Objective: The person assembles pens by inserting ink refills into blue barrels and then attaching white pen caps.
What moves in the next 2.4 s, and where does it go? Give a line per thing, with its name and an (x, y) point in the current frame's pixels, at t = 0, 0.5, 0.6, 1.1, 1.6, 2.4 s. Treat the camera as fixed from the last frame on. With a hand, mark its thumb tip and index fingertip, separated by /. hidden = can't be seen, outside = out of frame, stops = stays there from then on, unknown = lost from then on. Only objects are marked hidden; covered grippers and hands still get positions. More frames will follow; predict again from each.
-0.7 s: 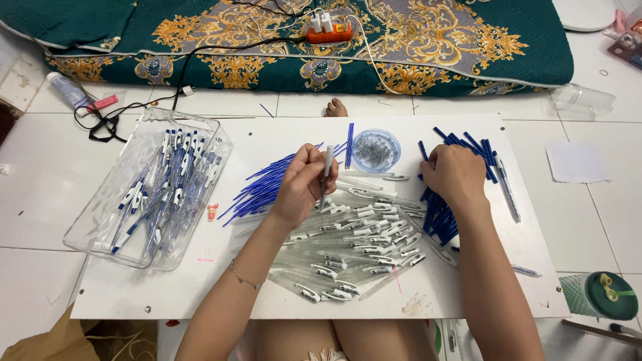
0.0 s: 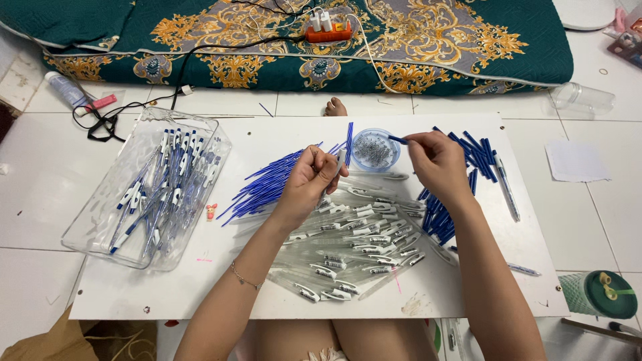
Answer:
short dark blue pen tube: (400, 140) (400, 139) (402, 144) (381, 163) (370, 160) (368, 168)
left hand: (333, 162)/(318, 167) (346, 169)/(325, 174) (348, 170)/(325, 177) (351, 175)/(329, 186) (347, 172)/(328, 186) (337, 177)/(332, 185)
right hand: (415, 144)/(407, 138) (399, 143)/(389, 145) (399, 145)/(391, 144) (373, 167)/(367, 161) (381, 155)/(377, 151) (381, 161)/(375, 167)

